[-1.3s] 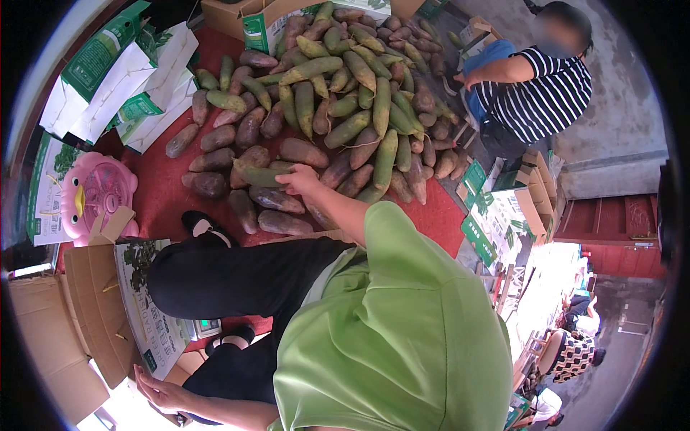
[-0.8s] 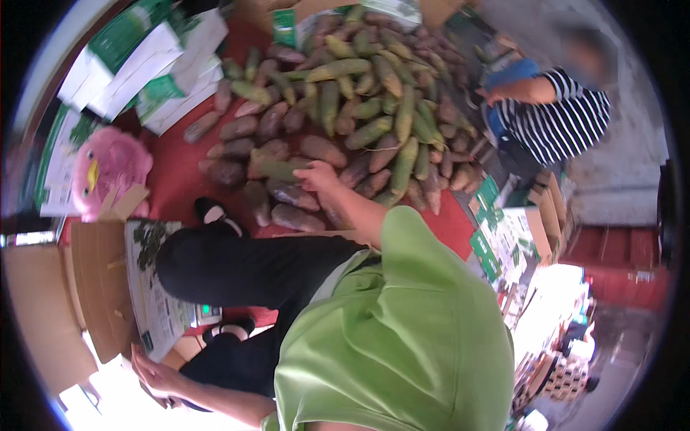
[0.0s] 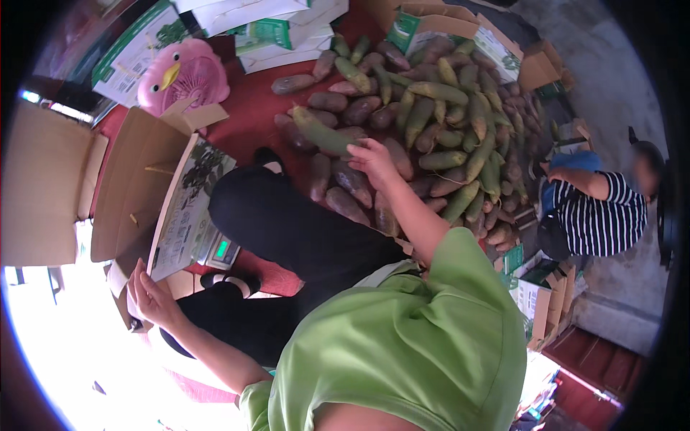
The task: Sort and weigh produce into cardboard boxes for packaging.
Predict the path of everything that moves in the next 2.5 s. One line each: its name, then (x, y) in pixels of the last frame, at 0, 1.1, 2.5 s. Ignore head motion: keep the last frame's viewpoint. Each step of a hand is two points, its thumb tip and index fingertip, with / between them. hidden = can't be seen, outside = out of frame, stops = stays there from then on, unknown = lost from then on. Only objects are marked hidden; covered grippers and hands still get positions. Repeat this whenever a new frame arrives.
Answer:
long green radish: (323, 134) (324, 138) (232, 106)
left hand: (140, 274)/(139, 263) (138, 274)/(138, 261) (170, 264)/(170, 262)
right hand: (350, 146)/(351, 142) (349, 149)/(350, 146) (271, 102)/(269, 93)

